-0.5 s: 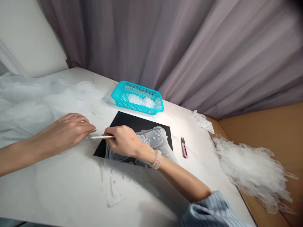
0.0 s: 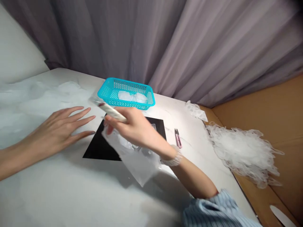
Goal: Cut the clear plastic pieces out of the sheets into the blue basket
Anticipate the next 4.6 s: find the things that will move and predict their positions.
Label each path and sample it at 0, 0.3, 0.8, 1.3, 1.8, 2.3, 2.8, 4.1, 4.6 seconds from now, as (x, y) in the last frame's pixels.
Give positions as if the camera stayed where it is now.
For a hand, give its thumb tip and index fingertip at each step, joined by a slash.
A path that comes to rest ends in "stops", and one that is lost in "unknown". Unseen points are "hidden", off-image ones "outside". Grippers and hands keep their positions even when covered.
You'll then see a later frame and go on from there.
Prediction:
white-handled craft knife: (113, 112) (115, 106) (159, 118) (183, 121) (182, 128) (173, 133) (170, 134) (168, 149) (165, 155)
clear plastic sheet of square pieces: (135, 151) (115, 150) (118, 148) (129, 142) (125, 140) (122, 138) (126, 134) stops
clear square plastic piece: hidden hidden (135, 134) (143, 125) stops
clear square plastic piece: hidden hidden (116, 134) (128, 123) stops
left hand: (89, 129)/(94, 122) (106, 131)/(109, 123) (107, 123)/(107, 120) (130, 128)/(134, 119) (129, 157)/(137, 143) (127, 152)/(137, 143) (146, 151)/(148, 139) (144, 153)/(149, 145) (144, 154)/(151, 144)
right hand: (111, 120)/(111, 131) (107, 113)/(103, 115) (160, 125)/(159, 126) (184, 110)/(168, 123) (170, 124)/(166, 128) (159, 132)/(155, 130) (156, 135)/(152, 137) (156, 143)/(149, 139) (153, 142)/(145, 138)

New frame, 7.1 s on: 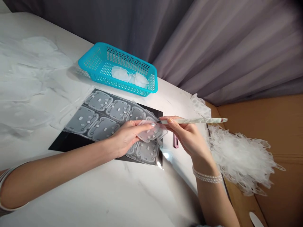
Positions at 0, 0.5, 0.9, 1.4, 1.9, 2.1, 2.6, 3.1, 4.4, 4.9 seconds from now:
white-handled craft knife: (193, 121) (195, 124) (182, 136) (182, 121) (169, 112) (165, 114) (165, 115) (180, 119) (195, 127) (293, 163)
clear square plastic piece: (151, 130) (150, 130) (147, 135) (149, 134) (150, 133) (149, 135) (149, 152) (146, 136) (151, 145) hidden
left hand: (156, 125)/(157, 125) (155, 125)/(156, 125) (155, 129)/(153, 130) (155, 128)/(154, 128) (155, 128)/(154, 127) (156, 128)/(154, 129) (159, 144)/(154, 154) (152, 128)/(157, 126) (153, 133)/(154, 124) (136, 122)/(140, 115)
right hand: (168, 120)/(160, 119) (166, 121)/(159, 121) (156, 129)/(150, 132) (158, 120)/(152, 123) (155, 122)/(157, 133) (156, 125)/(157, 131) (164, 118)/(162, 121) (156, 133)/(155, 137) (157, 136)/(155, 136) (292, 160)/(292, 171)

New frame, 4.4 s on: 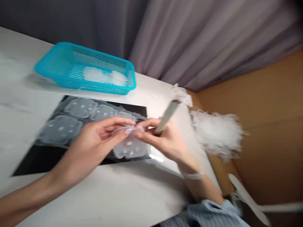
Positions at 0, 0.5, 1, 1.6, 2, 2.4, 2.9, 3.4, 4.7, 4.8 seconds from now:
white-handled craft knife: (167, 117) (251, 129) (199, 108) (143, 122) (140, 126) (148, 141) (139, 143) (139, 146) (154, 111) (154, 111)
clear plastic sheet of square pieces: (90, 124) (90, 124) (102, 131) (85, 130) (90, 130) stops
left hand: (129, 131)/(131, 122) (116, 123)/(120, 115) (107, 113)/(111, 103) (115, 146)/(119, 131) (114, 146)/(118, 130) (114, 146)/(118, 131) (115, 146)/(117, 130) (115, 145)/(116, 132) (103, 128)/(113, 132) (104, 128)/(112, 134)
right hand: (133, 133)/(134, 132) (250, 126)/(251, 135) (181, 110)/(169, 115) (124, 126)/(122, 126) (121, 128)/(117, 129) (130, 134)/(122, 135) (125, 135)/(114, 131) (125, 134)/(112, 130) (142, 107)/(137, 104) (143, 108)/(138, 105)

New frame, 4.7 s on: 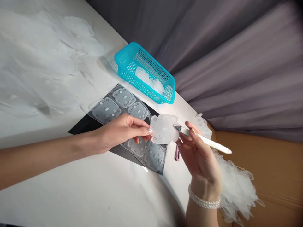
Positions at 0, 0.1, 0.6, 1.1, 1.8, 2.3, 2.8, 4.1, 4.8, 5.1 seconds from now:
white-handled craft knife: (204, 139) (204, 139) (203, 140) (218, 141) (224, 139) (196, 130) (201, 92) (160, 136) (147, 141) (174, 120)
clear square plastic piece: (165, 129) (164, 129) (162, 131) (157, 130) (155, 128) (153, 129) (156, 83) stops
clear square plastic piece: (138, 111) (138, 111) (138, 111) (138, 111) (138, 111) (138, 111) (138, 111) (138, 111) (138, 111) (147, 113)
left hand: (154, 130)/(156, 137) (154, 131)/(155, 138) (153, 131)/(148, 142) (151, 128)/(152, 110) (150, 126)/(153, 116) (149, 127)/(151, 116) unknown
right hand: (191, 129)/(188, 124) (191, 130)/(187, 125) (192, 130)/(184, 126) (194, 138)/(185, 141) (198, 133)/(194, 138) (166, 128)/(162, 126) (186, 88)/(174, 94) (141, 126)/(134, 123) (135, 125)/(125, 118) (158, 111)/(154, 108)

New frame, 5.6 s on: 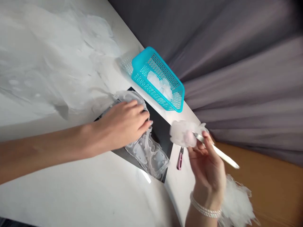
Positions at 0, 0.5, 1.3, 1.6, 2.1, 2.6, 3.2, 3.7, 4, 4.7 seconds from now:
white-handled craft knife: (217, 150) (206, 146) (204, 145) (206, 145) (207, 145) (227, 165) (219, 109) (167, 114) (158, 122) (151, 133)
clear square plastic piece: (184, 133) (167, 134) (168, 135) (168, 134) (168, 131) (159, 134) (178, 90) (163, 88) stops
left hand: (146, 122)/(145, 125) (156, 128)/(165, 132) (159, 130)/(164, 138) (159, 130)/(167, 132) (161, 119)/(165, 130) (151, 128)/(158, 111) (139, 113)/(148, 106) (131, 133)/(133, 113) (134, 144)/(137, 123) (126, 141)/(130, 119)
right hand: (207, 140)/(205, 135) (197, 135)/(190, 130) (196, 134)/(190, 129) (197, 135)/(192, 130) (198, 134)/(191, 129) (182, 153)/(169, 155) (198, 97)/(190, 97) (147, 104)/(140, 98) (139, 115)/(133, 111) (135, 120)/(128, 116)

